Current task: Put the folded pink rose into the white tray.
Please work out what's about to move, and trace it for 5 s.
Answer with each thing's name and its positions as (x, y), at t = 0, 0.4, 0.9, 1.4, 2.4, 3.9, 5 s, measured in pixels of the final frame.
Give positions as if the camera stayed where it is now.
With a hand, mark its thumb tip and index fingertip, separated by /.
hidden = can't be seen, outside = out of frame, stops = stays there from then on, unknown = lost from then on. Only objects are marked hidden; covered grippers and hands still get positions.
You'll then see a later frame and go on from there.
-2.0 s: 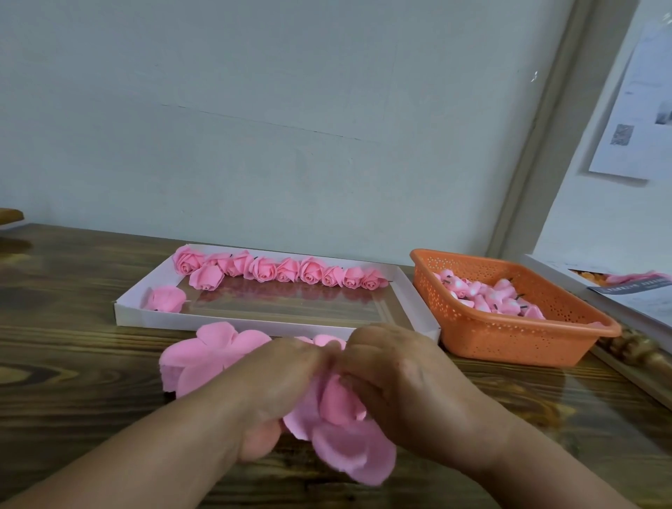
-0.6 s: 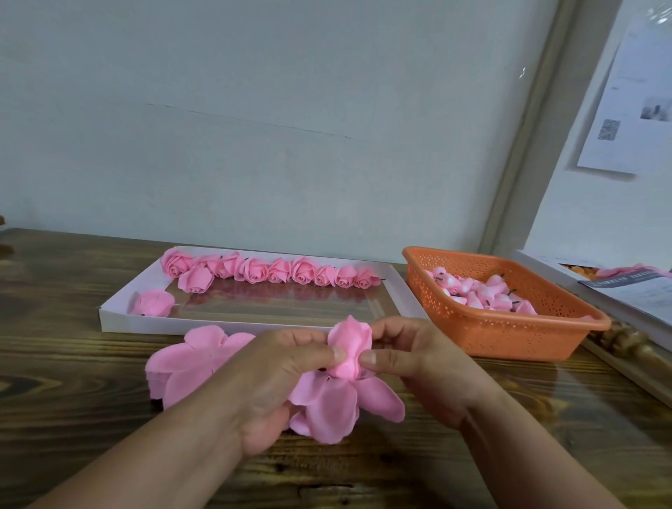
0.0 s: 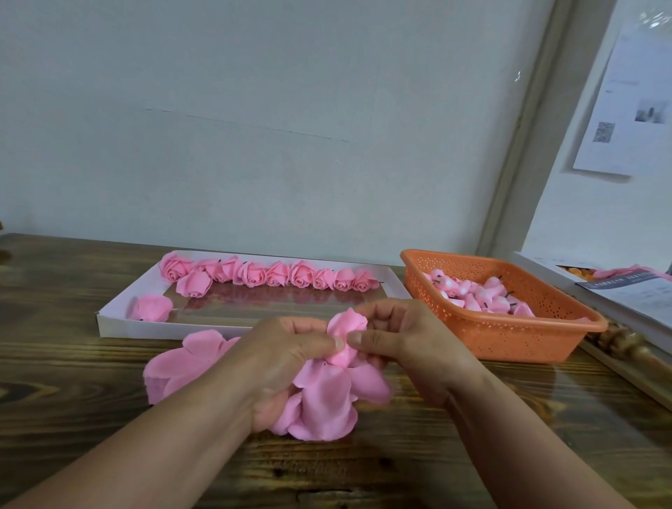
pink folded rose: (345, 344) (350, 336) (337, 353) (340, 359) (352, 354) (337, 365) (331, 357)
left hand: (338, 363)/(350, 353) (326, 321)/(331, 324) (313, 313)/(332, 340) (321, 318)/(321, 344) (324, 349)/(347, 349) (332, 348)/(354, 343) (331, 340)/(353, 348)
right hand: (344, 340)/(341, 332) (358, 329)/(360, 325) (339, 342)/(338, 342) (335, 346)/(331, 331) (360, 333)/(361, 334) (339, 334)/(346, 347) (324, 324)/(344, 337)

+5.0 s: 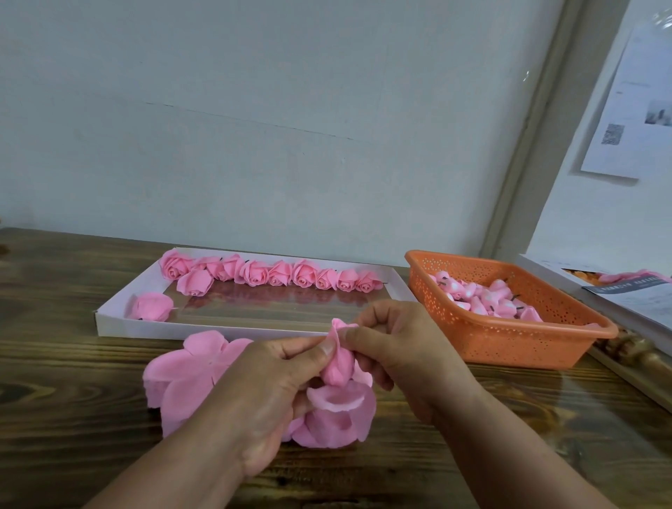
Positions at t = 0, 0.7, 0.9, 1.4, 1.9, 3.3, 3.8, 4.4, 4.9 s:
pink folded rose: (338, 362) (337, 363) (337, 367) (335, 359) (342, 359) (338, 357) (344, 364) (335, 348) (343, 346)
left hand: (340, 346)/(362, 354) (342, 357)/(361, 353) (341, 364)/(363, 364) (341, 365)/(355, 362) (346, 364)/(361, 368) (334, 350)/(354, 353) (339, 360)/(363, 366) (329, 338)/(355, 341) (334, 341)/(363, 353)
right hand: (331, 328)/(352, 342) (333, 333)/(343, 348) (331, 339)/(341, 353) (350, 440)/(324, 358) (320, 383)/(340, 365) (337, 348)/(345, 361) (345, 342)/(362, 366) (369, 407)/(337, 361) (353, 355)/(349, 349)

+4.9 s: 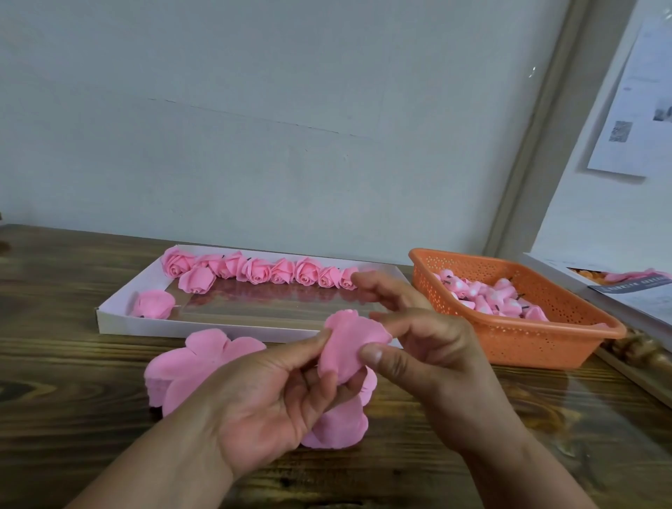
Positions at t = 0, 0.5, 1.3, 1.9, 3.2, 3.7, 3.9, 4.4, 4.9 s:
pink folded rose: (349, 345) (353, 352) (350, 343) (356, 340) (347, 357) (343, 402) (355, 406) (299, 298) (315, 308)
left hand: (339, 340)/(368, 353) (345, 352)/(371, 354) (334, 327)/(365, 337) (367, 352)/(381, 342) (360, 378)/(373, 362) unknown
right hand: (359, 355)/(355, 349) (344, 380)/(337, 351) (351, 343)/(356, 349) (383, 348)/(377, 345) (346, 355)/(342, 326) (352, 389)/(344, 373) (360, 381)/(347, 362) (315, 357)/(316, 334) (325, 350)/(329, 336)

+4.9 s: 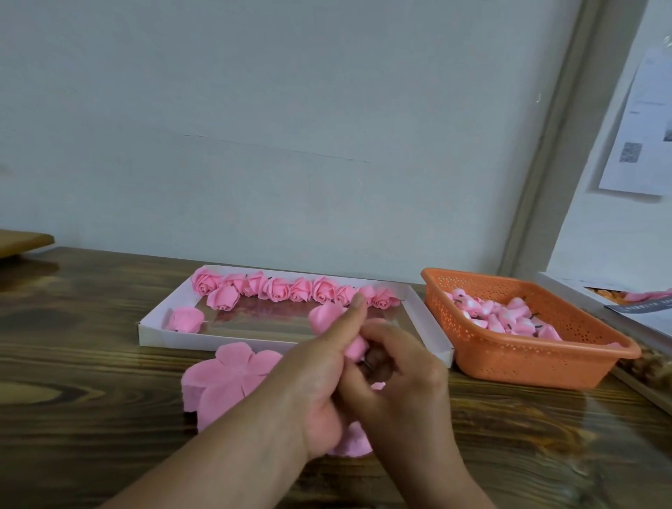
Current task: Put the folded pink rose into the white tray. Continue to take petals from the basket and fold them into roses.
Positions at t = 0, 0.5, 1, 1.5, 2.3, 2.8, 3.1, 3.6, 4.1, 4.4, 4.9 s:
pink folded rose: (332, 323) (304, 324) hidden hidden hidden hidden (221, 329) stops
pink bud with stem: hidden hidden hidden hidden hidden hidden hidden (516, 256) (474, 274) (454, 287) (435, 300)
pink five-petal sheet: (233, 373) (233, 373) (233, 373) (233, 373) (233, 373) (233, 373) (233, 373) (233, 373) (231, 388) (234, 391) (233, 381)
left hand: (371, 297)/(390, 343) (316, 279)/(321, 323) (217, 287)/(220, 290) (228, 318)/(205, 310) (242, 321)/(224, 322) (247, 326)/(224, 307) (252, 313)/(230, 299) (276, 357)/(278, 352) (273, 348)/(280, 351) (273, 346)/(265, 350) (262, 336)/(267, 344)
right hand: (341, 361)/(344, 349) (348, 369)/(353, 345) (467, 296)/(474, 280) (524, 305)/(530, 308) (494, 317)/(510, 310) (507, 327)/(517, 305) (532, 329)/(525, 324) (516, 252)/(519, 273) (467, 266)/(471, 291) (447, 277)/(458, 295) (431, 301)/(439, 317)

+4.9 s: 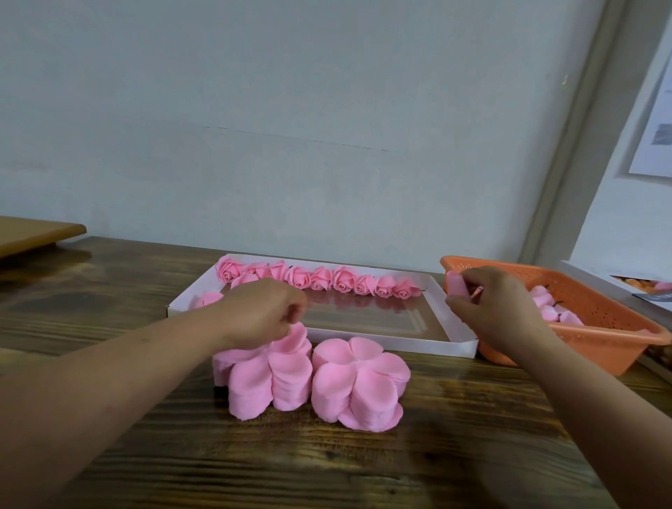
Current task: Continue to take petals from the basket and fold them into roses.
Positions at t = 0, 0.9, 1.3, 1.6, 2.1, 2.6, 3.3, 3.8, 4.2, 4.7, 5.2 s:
pink bud with stem: (456, 285) (448, 295) (450, 296) (434, 291) (392, 271) (382, 288) (395, 260) (391, 286) (398, 272) (390, 294) (383, 318)
pink five-petal sheet: (267, 352) (267, 360) (267, 344) (264, 347) (339, 314) (355, 322) (358, 295) (357, 306) (365, 308) (366, 318) (368, 337)
left hand: (285, 318)/(290, 326) (293, 327)/(288, 332) (288, 303)/(280, 310) (287, 309)/(296, 310) (326, 271)/(325, 280) (346, 279)/(361, 297) (324, 258)/(380, 274) (353, 302)/(361, 298) (359, 303)/(372, 297) (365, 310)/(377, 306) (374, 321)/(392, 318)
right hand: (451, 286)/(459, 302) (444, 299)/(451, 308) (443, 294)/(451, 310) (425, 301)/(431, 311) (378, 284)/(371, 274) (375, 297)/(363, 301) (388, 267)/(376, 274) (380, 298)/(374, 292) (383, 286)/(382, 275) (383, 306)/(377, 288) (375, 331)/(371, 316)

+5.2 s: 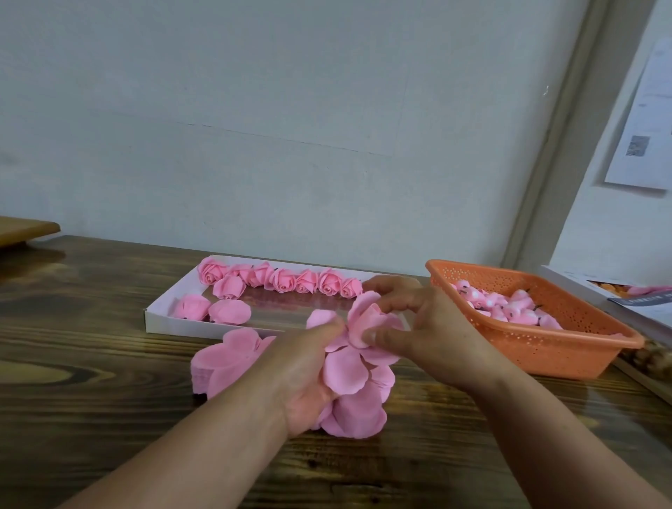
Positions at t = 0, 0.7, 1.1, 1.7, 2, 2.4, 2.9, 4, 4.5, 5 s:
pink bud with stem: (368, 323) (365, 329) (366, 325) (360, 333) (361, 333) (361, 339) (363, 337) (365, 342) (357, 348) (354, 349)
pink five-petal sheet: (352, 342) (345, 351) (346, 356) (336, 361) (337, 357) (338, 357) (356, 361) (350, 373) (351, 370) (348, 364)
left hand: (358, 327)/(376, 323) (359, 309)/(371, 326) (365, 338)/(368, 339) (360, 343)/(356, 344) (358, 340)/(359, 345) (355, 335)/(356, 342) (350, 324)/(366, 342) (361, 349)/(372, 376) (356, 333)/(368, 354) (334, 331)/(352, 353)
right hand: (359, 337)/(355, 321) (355, 348)/(360, 331) (350, 348)/(360, 321) (345, 353)/(356, 336) (346, 349)/(349, 333) (354, 337)/(359, 340) (362, 332)/(355, 331) (347, 357)/(351, 345) (366, 333)/(366, 339) (364, 335)/(358, 344)

